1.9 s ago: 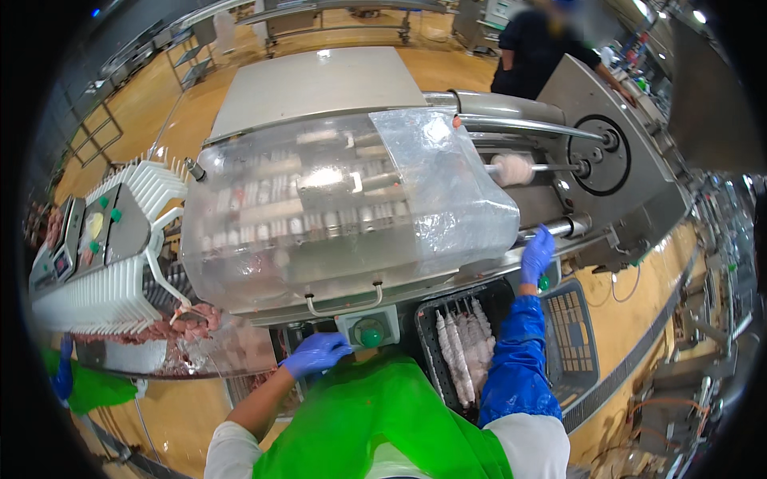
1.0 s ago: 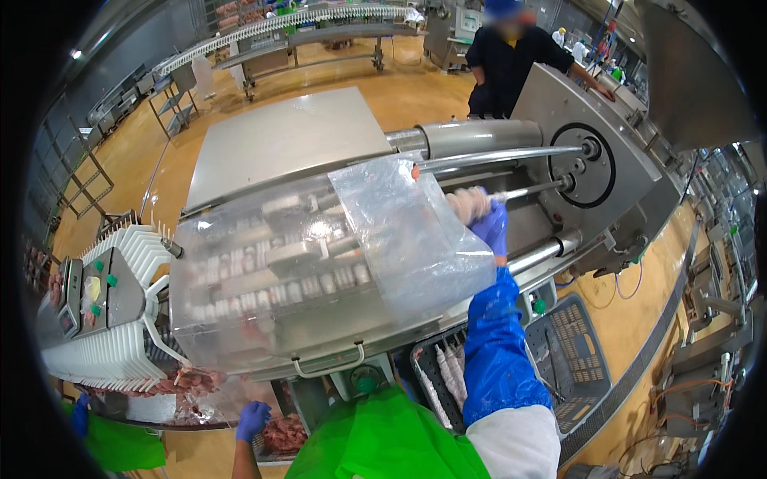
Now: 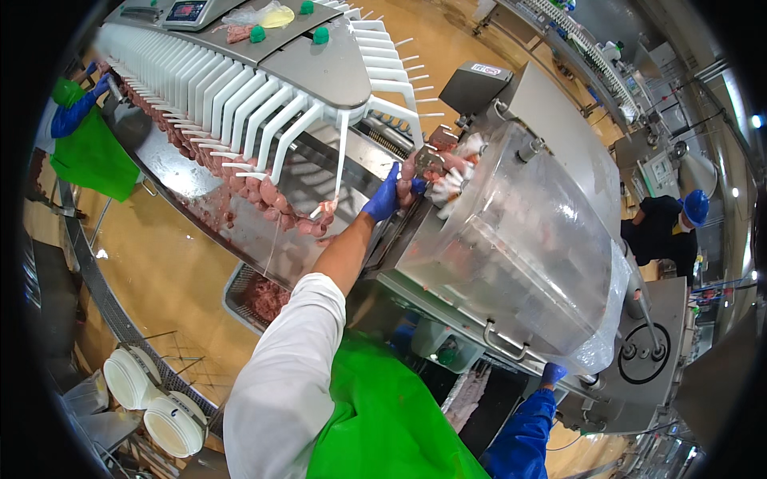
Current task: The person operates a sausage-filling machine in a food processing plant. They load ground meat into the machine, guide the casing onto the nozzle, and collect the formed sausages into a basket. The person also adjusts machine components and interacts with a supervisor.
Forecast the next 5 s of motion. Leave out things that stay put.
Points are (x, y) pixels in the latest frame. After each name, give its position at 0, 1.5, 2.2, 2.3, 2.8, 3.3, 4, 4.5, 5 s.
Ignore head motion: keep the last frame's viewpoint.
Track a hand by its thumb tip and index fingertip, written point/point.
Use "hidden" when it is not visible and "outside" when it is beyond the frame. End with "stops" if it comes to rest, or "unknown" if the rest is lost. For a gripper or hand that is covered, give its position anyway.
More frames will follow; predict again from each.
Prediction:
string of linked sausages: (306, 219) (308, 238) (268, 192) (262, 196) (264, 187) (282, 200) stops
left hand: (388, 163)/(412, 184) (318, 224)/(328, 212) (273, 201)/(271, 207) (268, 201)/(265, 203) (272, 184)/(280, 190) (284, 220)/(284, 217) (434, 333)/(457, 330) (392, 307)/(402, 308) (329, 268)/(329, 265)
right hand: (553, 359)/(553, 359) (296, 296)/(294, 291) (256, 216)/(254, 217) (241, 232)/(247, 229) (274, 226)/(280, 222) (372, 344)/(373, 343) (461, 393)/(459, 390) (504, 359)/(502, 355) (555, 343)/(556, 343)

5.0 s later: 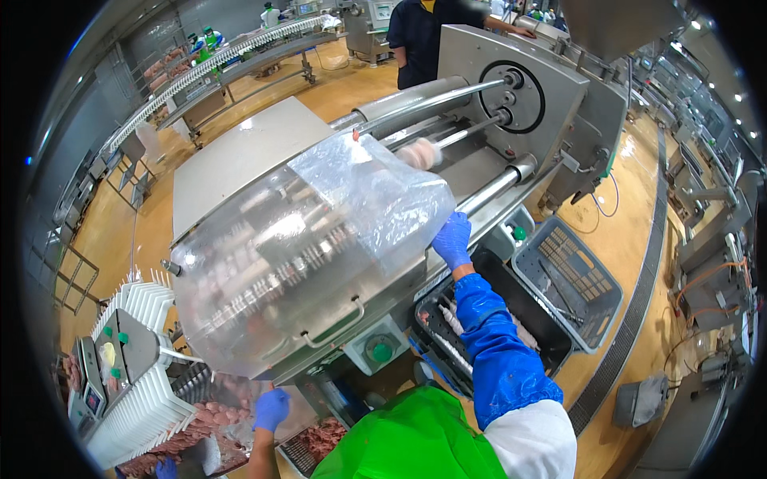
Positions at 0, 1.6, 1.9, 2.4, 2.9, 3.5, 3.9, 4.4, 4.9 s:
left hand: (284, 402)/(283, 400) (371, 360)/(369, 353) (374, 359)/(371, 354) (379, 359)/(370, 357) (382, 350)/(380, 347) (380, 348)/(381, 344) (381, 350)/(382, 347) (372, 356)/(372, 355) (376, 356)/(371, 358)
right hand: (435, 223)/(437, 222) (429, 175)/(421, 171) (441, 188)/(432, 179) (443, 207)/(437, 203) (454, 206)/(457, 200) (452, 194)/(454, 189) (463, 200)/(465, 196) (442, 204)/(441, 204) (439, 203)/(439, 204)

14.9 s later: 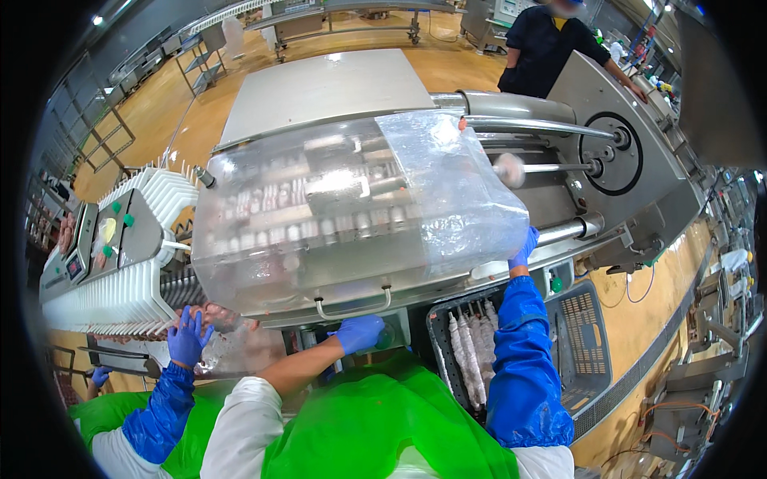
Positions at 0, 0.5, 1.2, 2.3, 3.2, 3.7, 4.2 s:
string of linked sausages: (210, 319) (210, 319) (210, 319) (210, 319) (210, 319) (211, 298) (241, 321)
left hand: (376, 335)/(377, 332) (376, 335)/(378, 332) (378, 336)/(377, 333) (380, 336)/(381, 332) (311, 326)/(316, 327) (236, 276)/(236, 266) (272, 329)/(275, 332)
right hand: (519, 225)/(514, 224) (529, 224)/(525, 223) (522, 226)/(514, 228) (528, 227)/(535, 224) (486, 300)/(486, 297) (344, 340)/(344, 342) (298, 347)/(297, 347)

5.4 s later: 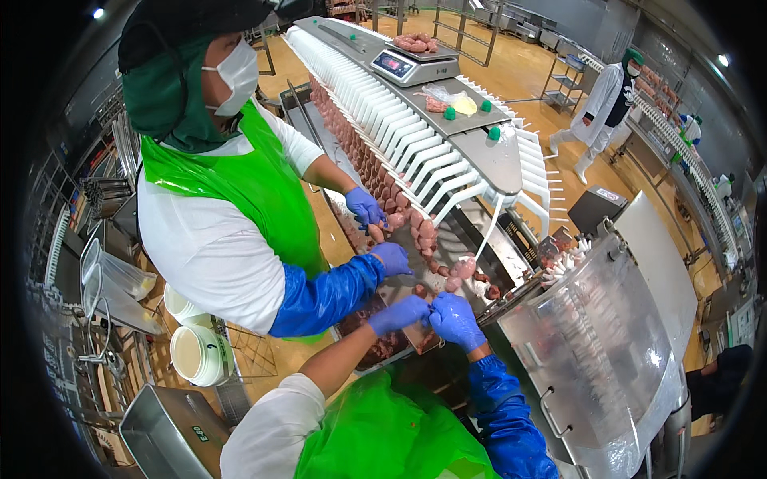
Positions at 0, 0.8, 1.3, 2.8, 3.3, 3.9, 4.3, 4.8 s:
string of linked sausages: (446, 278) (459, 284) (448, 262) (420, 275) (440, 254) stops
handful of sausage meat scraps: hidden hidden hidden (486, 275) (427, 297) (413, 317) (408, 324) hidden
left hand: (426, 312)/(425, 317) (428, 273)/(435, 273) (443, 260)/(441, 252) (417, 274)/(414, 273) (396, 298)/(391, 291) (416, 305)/(411, 307) (421, 309)/(421, 318) (352, 284)/(366, 294)
right hand: (432, 312)/(433, 309) (447, 288)/(436, 288) (438, 281)/(439, 295) (428, 287)/(432, 280) (485, 276)/(501, 285) (426, 309)/(438, 309) (424, 312)/(420, 320) (371, 305)/(378, 304)

